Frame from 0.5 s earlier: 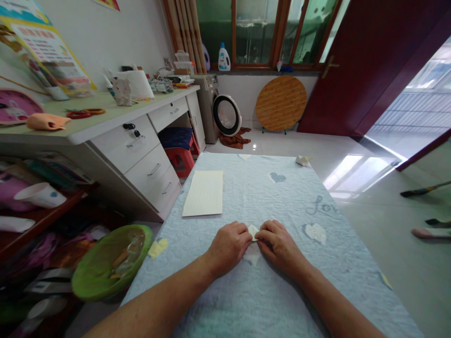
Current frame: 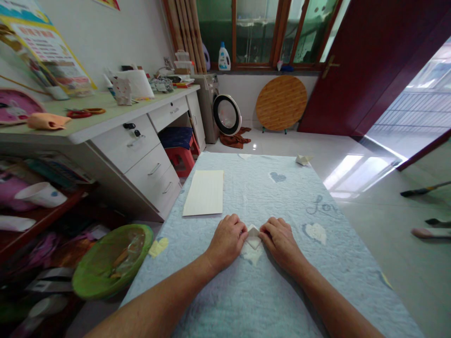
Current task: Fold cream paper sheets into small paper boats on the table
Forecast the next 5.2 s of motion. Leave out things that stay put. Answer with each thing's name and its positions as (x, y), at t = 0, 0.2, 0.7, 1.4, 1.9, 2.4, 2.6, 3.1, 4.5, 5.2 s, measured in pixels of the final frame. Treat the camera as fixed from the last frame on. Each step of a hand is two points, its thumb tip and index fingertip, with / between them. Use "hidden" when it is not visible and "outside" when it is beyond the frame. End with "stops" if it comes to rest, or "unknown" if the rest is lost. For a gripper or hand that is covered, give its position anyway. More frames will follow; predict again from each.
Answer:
left hand: (246, 232)/(247, 235) (247, 230)/(246, 234) (247, 229)/(244, 231) (246, 229)/(243, 230) (242, 232)/(247, 229) (244, 250)/(251, 238) (244, 250)/(249, 239) (243, 249)/(248, 244) (253, 235)/(253, 241) (250, 240)/(249, 245)
right hand: (260, 232)/(261, 237) (261, 231)/(260, 236) (260, 230)/(263, 236) (260, 230)/(258, 232) (254, 231)/(255, 233) (255, 231)/(257, 229) (258, 231)/(258, 227) (265, 229)/(261, 227) (267, 236)/(262, 241) (261, 241)/(262, 244)

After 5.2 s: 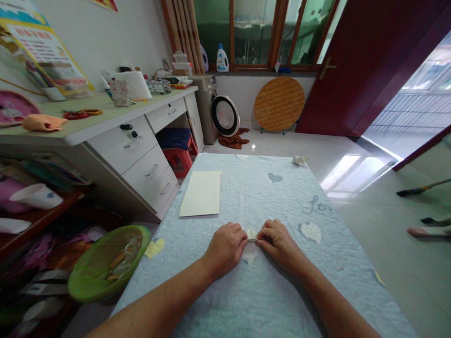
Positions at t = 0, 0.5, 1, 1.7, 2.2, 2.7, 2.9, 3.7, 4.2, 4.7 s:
left hand: (246, 240)/(245, 245) (247, 235)/(244, 240) (247, 235)/(243, 239) (247, 235)/(242, 236) (245, 236)/(242, 235) (243, 237)/(241, 237) (240, 238)/(241, 239) (244, 242)/(242, 238) (244, 242)/(243, 239) (242, 240)/(242, 242)
right hand: (258, 241)/(258, 244) (257, 234)/(259, 240) (257, 233)/(259, 238) (258, 233)/(260, 238) (259, 233)/(259, 235) (255, 234)/(252, 237) (253, 235)/(253, 237) (255, 236)/(256, 237) stops

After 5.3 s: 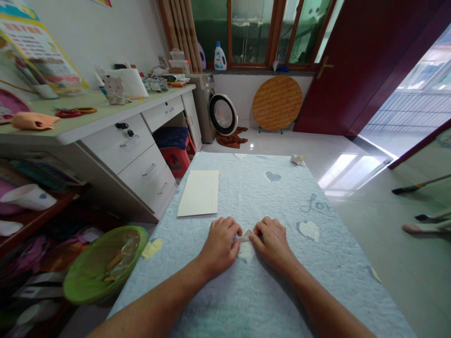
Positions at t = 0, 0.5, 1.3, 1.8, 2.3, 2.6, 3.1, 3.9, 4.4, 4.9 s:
folded cream paper boat: (246, 237) (249, 235) (251, 235) (248, 236) (249, 236) (250, 234) (248, 232) (247, 239) (248, 232) (248, 224)
left hand: (239, 239)/(243, 238) (243, 251)/(249, 240) (240, 252)/(241, 251) (240, 253)/(243, 249) (237, 252)/(240, 253) (243, 242)/(242, 240) (245, 234)/(250, 232) (248, 235)/(252, 239) (240, 224)/(241, 228) (234, 214)/(230, 219)
right hand: (251, 233)/(255, 238) (255, 233)/(256, 236) (263, 231)/(259, 233) (252, 234)/(257, 233) (260, 234)/(256, 231) (254, 236)/(255, 235) (254, 235)/(255, 238) (250, 236)/(249, 240) (259, 231)/(259, 236) (265, 223)/(268, 224)

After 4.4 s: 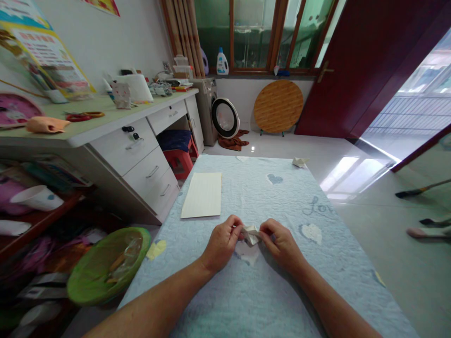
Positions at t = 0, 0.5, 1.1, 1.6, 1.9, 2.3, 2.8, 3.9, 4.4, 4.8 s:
folded cream paper boat: (251, 234) (251, 226) (253, 227) (255, 231) (254, 232) (252, 231) (253, 229) (250, 229) (246, 223) (249, 233)
left hand: (243, 226)/(244, 230) (237, 215)/(233, 221) (238, 218)/(235, 221) (245, 234)/(251, 234) (245, 234)/(250, 237) (246, 234)/(243, 225) (252, 230)/(248, 232) (235, 215)/(245, 230) (244, 223)/(241, 216) (247, 224)/(245, 220)
right hand: (262, 233)/(262, 238) (268, 225)/(271, 226) (259, 233)/(257, 233) (258, 235)/(256, 237) (257, 235)/(255, 237) (256, 235)/(256, 231) (256, 232)/(262, 239) (268, 223)/(264, 239) (258, 233)/(249, 226) (254, 238)/(250, 242)

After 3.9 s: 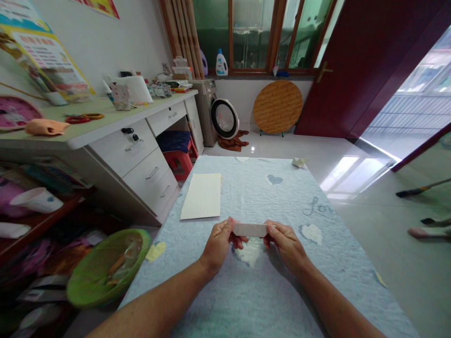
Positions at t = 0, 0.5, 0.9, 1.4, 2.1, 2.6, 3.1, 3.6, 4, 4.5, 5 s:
folded cream paper boat: (249, 230) (246, 224) (249, 234) (256, 242) (257, 240) (257, 239) (256, 241) (255, 244) (255, 243) (255, 249) (259, 234)
left hand: (235, 216)/(245, 231) (244, 224)/(240, 217) (246, 225)/(244, 221) (254, 236)/(255, 224) (255, 238)/(253, 225) (257, 245)/(256, 225) (254, 245)/(255, 225) (254, 238)/(255, 227) (254, 237)/(255, 226) (259, 238)/(262, 236) (258, 255)/(260, 233)
right hand: (267, 223)/(264, 240) (258, 234)/(248, 227) (254, 239)/(250, 243) (256, 237)/(260, 243) (258, 237)/(262, 242) (258, 235)/(261, 241) (258, 238)/(256, 240) (257, 238)/(257, 242) (256, 238)/(254, 237) (259, 235)/(257, 227) (269, 223)/(268, 226)

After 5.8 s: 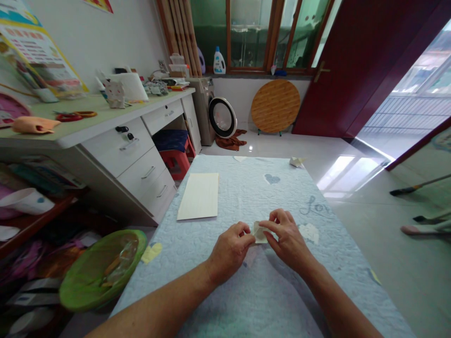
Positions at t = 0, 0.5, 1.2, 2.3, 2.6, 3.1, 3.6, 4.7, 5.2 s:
folded cream paper boat: (260, 233) (259, 233) (270, 216) (302, 169) stops
left hand: (249, 241)/(257, 245) (248, 240)/(254, 243) (245, 240)/(254, 223) (243, 242)/(251, 233) (243, 242)/(251, 235) (243, 243)/(251, 236) (243, 244)/(251, 237) (237, 239)/(243, 242) (240, 255)/(244, 252)
right hand: (267, 230)/(259, 227) (269, 232)/(264, 233) (279, 227)/(273, 232) (301, 175)/(302, 177) (300, 174)/(303, 174) (300, 174)/(302, 175) (300, 174)/(303, 173) (256, 232)/(250, 227) (229, 217)/(220, 211)

